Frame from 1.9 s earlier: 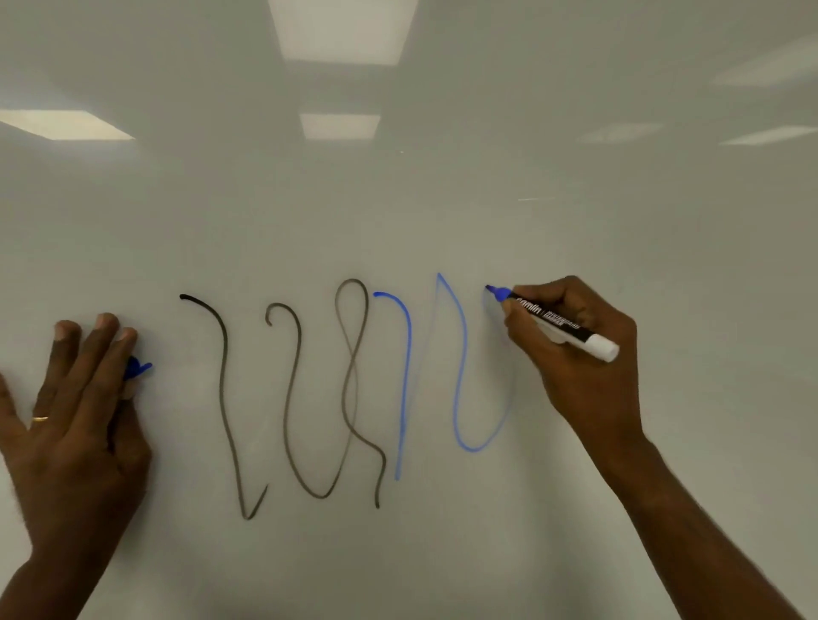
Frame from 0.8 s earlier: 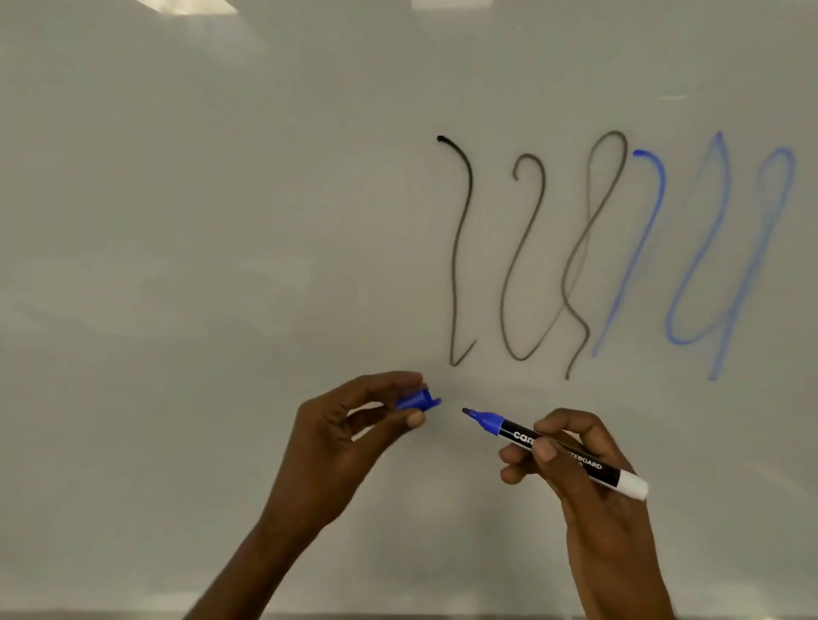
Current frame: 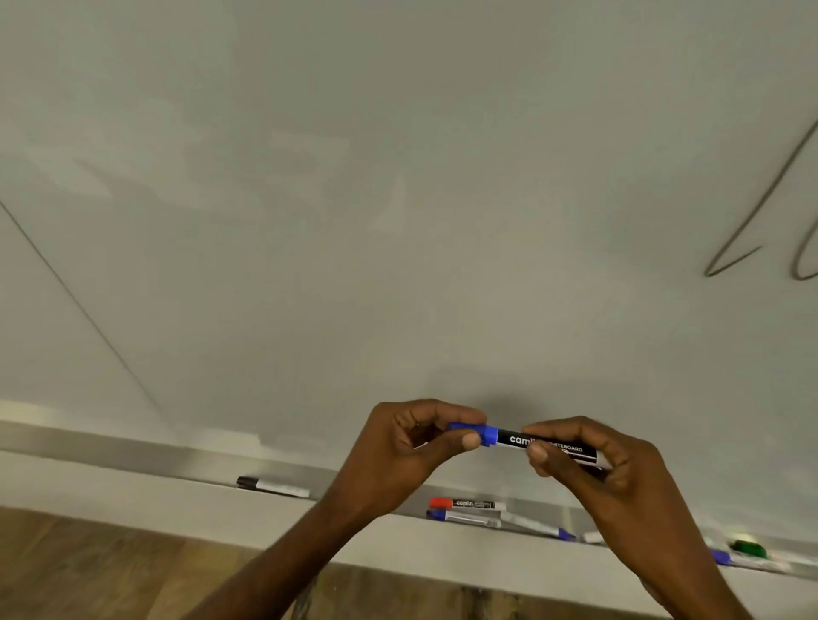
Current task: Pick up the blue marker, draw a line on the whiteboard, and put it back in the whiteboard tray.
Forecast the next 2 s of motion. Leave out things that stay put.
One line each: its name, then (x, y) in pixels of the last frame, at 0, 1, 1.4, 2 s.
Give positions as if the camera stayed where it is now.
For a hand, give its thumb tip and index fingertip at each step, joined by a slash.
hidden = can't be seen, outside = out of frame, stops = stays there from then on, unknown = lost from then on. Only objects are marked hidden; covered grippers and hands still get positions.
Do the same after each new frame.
blue marker with black label: (530, 442) (305, 478) (295, 478) (292, 479)
blue marker cap: (472, 433) (282, 472) (271, 472) (269, 474)
left hand: (467, 439)/(475, 420) (243, 485)/(250, 479) (269, 484)/(266, 469) (323, 496)/(326, 471)
right hand: (529, 460)/(519, 449) (334, 492)/(319, 479) (340, 499)/(333, 475) (399, 510)/(388, 495)

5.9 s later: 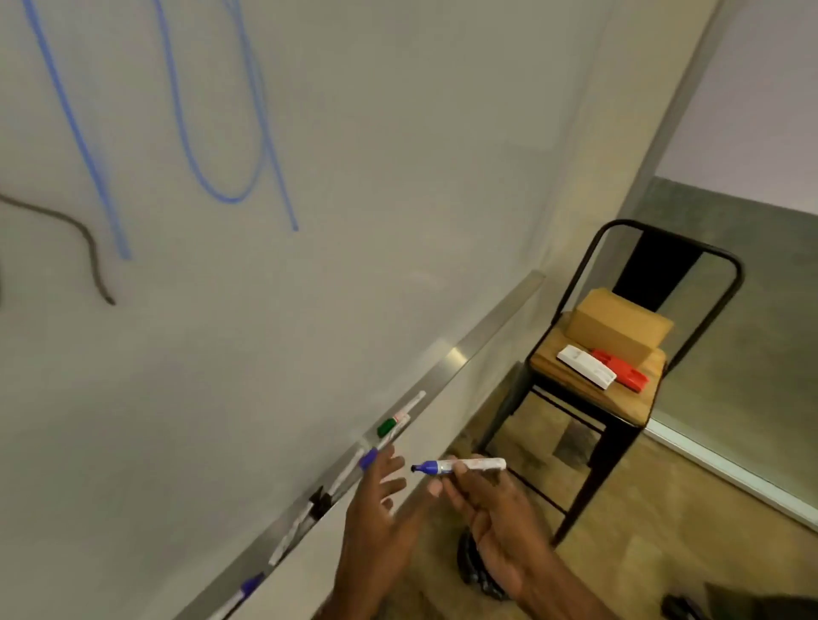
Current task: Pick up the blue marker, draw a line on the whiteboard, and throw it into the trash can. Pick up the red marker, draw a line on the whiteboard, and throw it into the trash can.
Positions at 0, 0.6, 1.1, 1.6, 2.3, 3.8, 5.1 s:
blue marker with white barrel: hidden (521, 589) (498, 562) (498, 562) (498, 562) hidden hidden

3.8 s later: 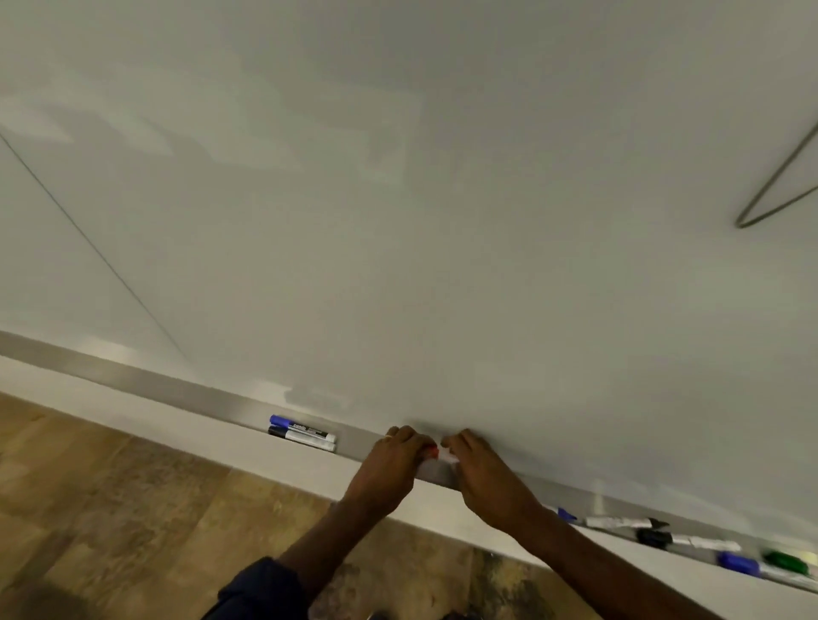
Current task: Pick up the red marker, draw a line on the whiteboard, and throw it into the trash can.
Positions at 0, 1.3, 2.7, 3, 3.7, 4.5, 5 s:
red marker: (441, 453) (549, 333) hidden hidden outside (608, 360) hidden
red marker cap: (431, 451) (526, 309) hidden outside outside outside (669, 123)
left hand: (420, 452)/(436, 447) (536, 291)/(543, 316) unknown
right hand: (455, 468)/(440, 445) (503, 315)/(549, 351) unknown

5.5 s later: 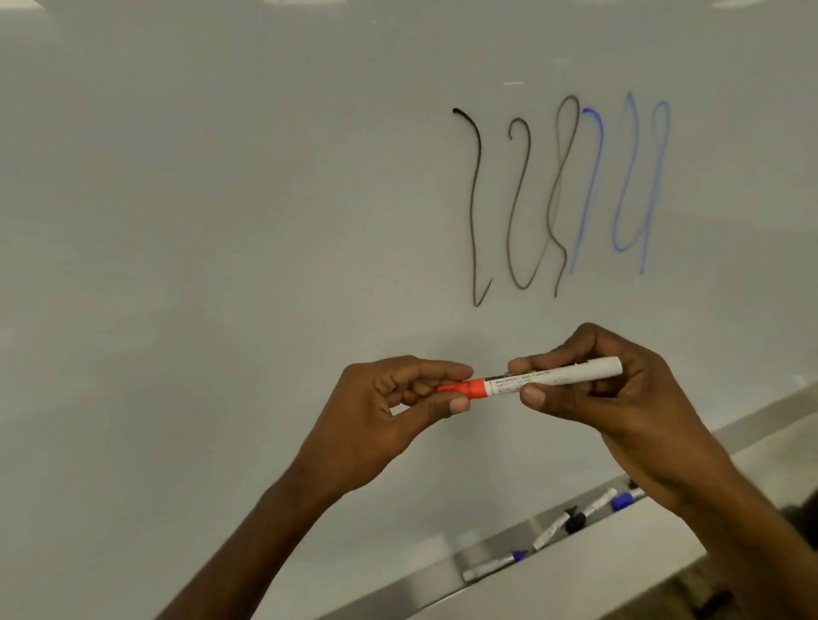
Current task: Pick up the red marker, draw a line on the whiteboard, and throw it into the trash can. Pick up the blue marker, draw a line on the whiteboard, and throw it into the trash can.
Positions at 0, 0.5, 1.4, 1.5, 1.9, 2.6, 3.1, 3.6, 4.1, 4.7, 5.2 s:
red marker: (534, 378) (565, 434) outside outside outside outside hidden hidden hidden hidden hidden
red marker cap: (460, 389) (499, 435) outside outside outside hidden hidden hidden hidden hidden hidden
blue marker with white and grey barrel: (495, 565) (495, 565) (495, 565) (495, 565) (495, 565) (495, 565) (495, 565) (486, 571) (496, 473) (467, 240) (400, 222)
left hand: (460, 402)/(467, 374) (488, 440)/(503, 428) outside/(788, 614) outside/(807, 619) outside/(794, 598) (660, 594)/(631, 581) (517, 574)/(502, 547) (475, 586)/(478, 566) (440, 442)/(447, 425) (309, 204)/(290, 153) (311, 203)/(287, 146)
right hand: (539, 412)/(543, 383) (554, 456)/(549, 433) outside outside outside (697, 587)/(699, 570) (546, 583)/(541, 549) (531, 608)/(495, 581) (474, 454)/(462, 463) (442, 217)/(449, 216) (398, 206)/(404, 184)

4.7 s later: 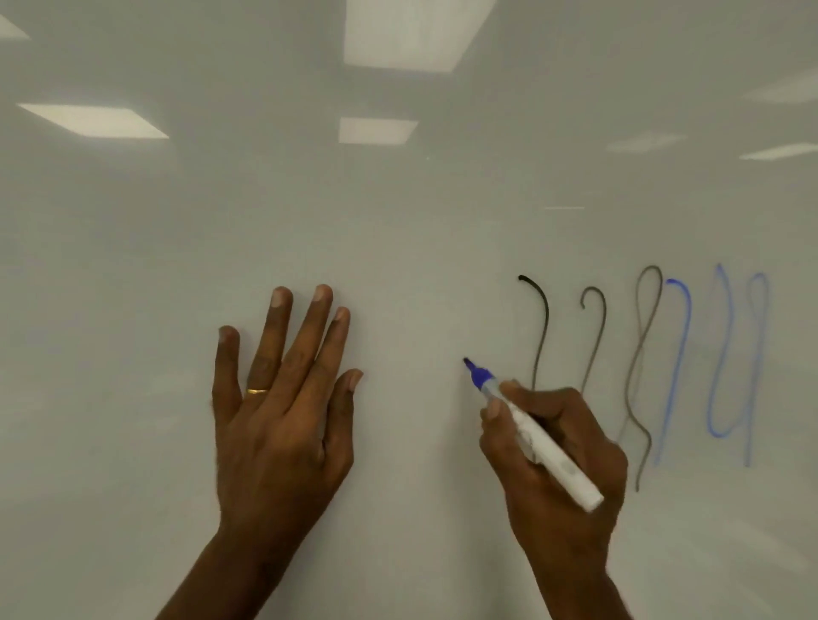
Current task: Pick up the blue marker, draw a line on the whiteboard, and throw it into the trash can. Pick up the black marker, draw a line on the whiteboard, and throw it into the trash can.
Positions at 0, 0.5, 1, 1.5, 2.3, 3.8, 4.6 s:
blue marker with white and grey barrel: (533, 435) (450, 413) outside outside outside outside hidden
left hand: (342, 369)/(330, 313) (344, 369)/(327, 308) (343, 370)/(330, 311) outside outside outside outside
right hand: (500, 399)/(509, 396) (448, 388)/(458, 363) (527, 617)/(528, 592) outside outside outside outside

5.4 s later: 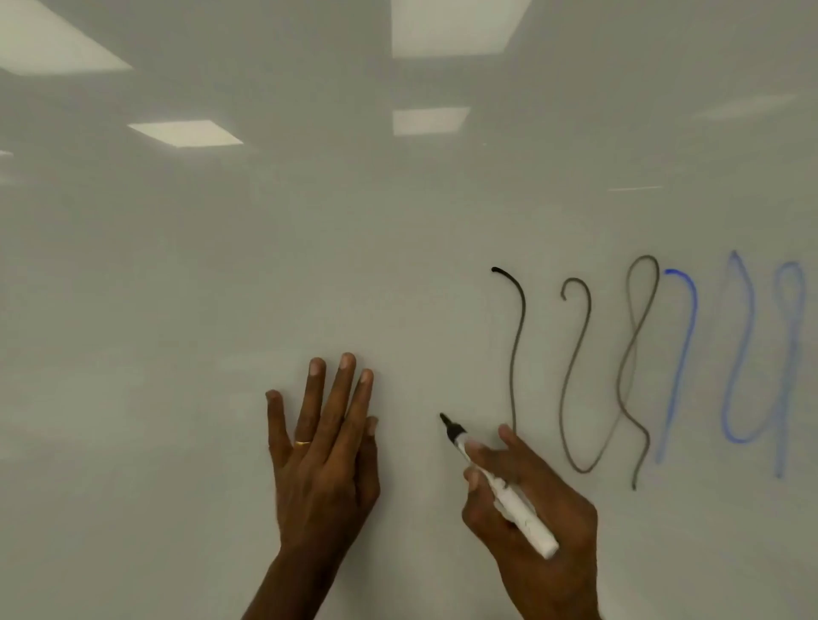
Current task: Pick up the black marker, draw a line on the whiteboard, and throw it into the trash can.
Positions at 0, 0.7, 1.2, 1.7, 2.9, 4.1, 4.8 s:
uncapped black marker: (500, 487) (522, 528) (512, 331) (541, 587) outside hidden hidden
left hand: (360, 419)/(356, 373) (362, 416)/(357, 373) (348, 422)/(354, 371) (376, 439)/(372, 396) outside outside outside
right hand: (464, 480)/(475, 443) (502, 508)/(501, 500) (485, 324)/(487, 307) (536, 588)/(527, 568) outside outside outside

